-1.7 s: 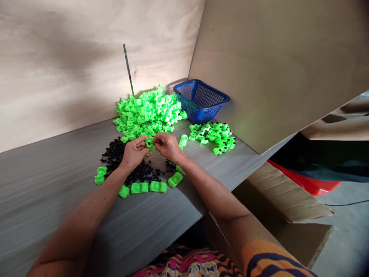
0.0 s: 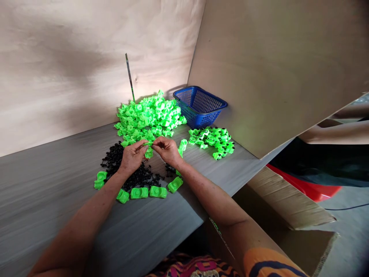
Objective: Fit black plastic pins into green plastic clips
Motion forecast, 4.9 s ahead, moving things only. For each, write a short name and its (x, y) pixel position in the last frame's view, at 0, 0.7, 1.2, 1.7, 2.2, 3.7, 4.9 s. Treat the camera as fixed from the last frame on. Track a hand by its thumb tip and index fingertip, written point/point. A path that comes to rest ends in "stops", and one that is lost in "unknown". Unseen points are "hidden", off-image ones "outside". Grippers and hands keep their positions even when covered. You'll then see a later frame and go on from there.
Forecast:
left hand: (150, 146)/(149, 143) (145, 141)/(143, 139) (146, 146)/(144, 139) (146, 148)/(144, 137) (146, 149)/(145, 137) (146, 143)/(143, 136) (153, 150)/(146, 135)
right hand: (148, 145)/(154, 147) (166, 157)/(165, 156) (166, 159)/(162, 160) (168, 156)/(167, 156) (157, 157)/(154, 159) (150, 148)/(153, 151) (152, 146)/(155, 149)

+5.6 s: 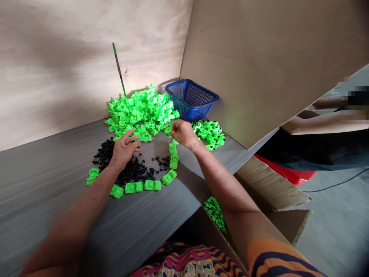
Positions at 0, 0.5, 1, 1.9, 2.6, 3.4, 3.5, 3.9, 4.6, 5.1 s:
green plastic clip: hidden hidden hidden (135, 135) (132, 134) (127, 129) (123, 128) (119, 123) (113, 116) (73, 151)
green plastic clip: (173, 149) (173, 149) (173, 149) (173, 149) (173, 149) (173, 149) (173, 149) (159, 144) (174, 146) (174, 146)
green plastic clip: (153, 185) (153, 185) (153, 185) (153, 185) (153, 185) (153, 185) (153, 185) (153, 185) (153, 185) (146, 187)
green plastic clip: (169, 177) (169, 177) (169, 177) (167, 176) (154, 167) (171, 165) (175, 162) (192, 165) stops
green plastic clip: (174, 162) (174, 162) (174, 162) (174, 162) (158, 157) hidden hidden hidden (183, 154) (183, 154)
left hand: (142, 141)/(136, 131) (144, 144)/(141, 138) (139, 139)/(134, 133) (139, 139)/(135, 130) (136, 135)/(132, 127) (130, 132)/(126, 123) (128, 129)/(123, 120) (123, 125)/(117, 114) (120, 124)/(114, 107) (81, 159)/(72, 137)
right hand: (174, 132)/(172, 134) (166, 133)/(162, 127) (153, 133)/(149, 132) (161, 183)/(163, 158) (156, 170)/(150, 157) (171, 164)/(168, 161) (177, 162)/(173, 158) (159, 147)/(156, 140) (157, 164)/(155, 161) (152, 186)/(145, 183)

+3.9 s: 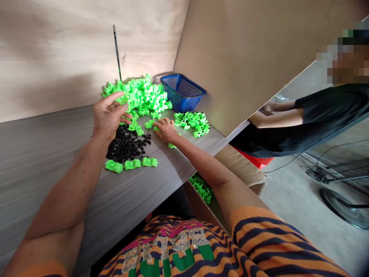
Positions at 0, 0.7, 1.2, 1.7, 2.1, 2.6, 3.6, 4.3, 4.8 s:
green plastic clip: (125, 100) (122, 92) (90, 116) (101, 150) (115, 178) (125, 165) (110, 157) (92, 147) (46, 148)
green plastic clip: (157, 128) (170, 131) stops
green plastic clip: (150, 162) (150, 162) (145, 164) (139, 149) (139, 142) (145, 155) (153, 152) (142, 143) (148, 141)
left hand: (131, 102)/(123, 92) (128, 100)/(122, 84) (99, 123)/(88, 104) (107, 155)/(102, 142) (115, 187)/(123, 175) (127, 171)/(132, 161) (111, 163)/(111, 152) (99, 150)/(97, 144) (45, 155)/(52, 149)
right hand: (156, 131)/(153, 125) (155, 145)/(153, 143) (150, 163)/(144, 161) (146, 150)/(139, 146) (144, 143)/(140, 140) (148, 158)/(145, 156) (157, 154)/(154, 152) (140, 146)/(137, 143) (103, 159)/(102, 160)

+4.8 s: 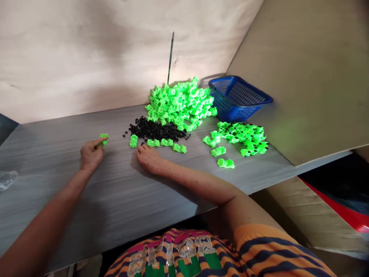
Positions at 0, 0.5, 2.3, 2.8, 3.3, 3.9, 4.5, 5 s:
green plastic clip: (104, 138) (132, 141) (169, 119) (167, 123) stops
left hand: (103, 143)/(107, 139) (135, 142)/(132, 131) (172, 122)/(167, 113) (171, 123)/(167, 118) (174, 121)/(169, 116) (168, 117)/(169, 118) stops
right hand: (139, 157)/(138, 157) (140, 150)/(140, 150) unknown

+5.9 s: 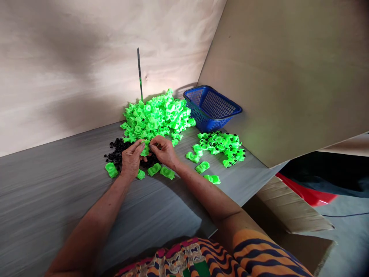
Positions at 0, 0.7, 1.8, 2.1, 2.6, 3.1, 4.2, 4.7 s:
green plastic clip: (145, 148) (139, 145) (141, 143) (140, 142) (143, 143) stops
left hand: (145, 143)/(145, 141) (138, 139)/(136, 140) (141, 142)/(139, 136) (140, 142)/(138, 135) (142, 142)/(140, 136) (143, 143)/(142, 137) (147, 144)/(141, 132) (147, 144)/(141, 132)
right hand: (149, 145)/(151, 148) (158, 154)/(155, 154) (155, 151)/(153, 153) (155, 149)/(154, 152) (149, 144)/(152, 147) stops

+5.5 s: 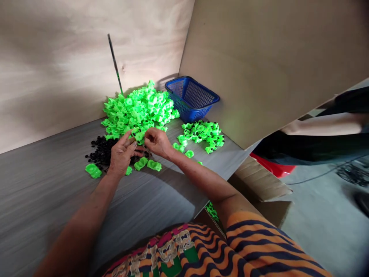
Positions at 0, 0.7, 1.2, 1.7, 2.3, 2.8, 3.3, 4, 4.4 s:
green plastic clip: (140, 137) (209, 148) hidden hidden hidden hidden hidden hidden hidden
green plastic clip: (178, 147) (178, 147) (174, 146) (133, 141) (131, 141) (138, 145) stops
left hand: (139, 141)/(134, 129) (152, 152)/(151, 149) (149, 150)/(149, 147) (139, 142)/(136, 143) (136, 144)/(133, 137) (142, 147)/(138, 136) (143, 149)/(143, 138) (140, 142)/(139, 136) (140, 142)/(139, 137)
right hand: (147, 140)/(148, 142) (207, 148)/(205, 147) (179, 150)/(175, 148) (142, 144)/(140, 143) (161, 146)/(157, 147) (145, 143)/(145, 145) (147, 144)/(144, 149) (145, 142)/(143, 145) (145, 142)/(142, 146)

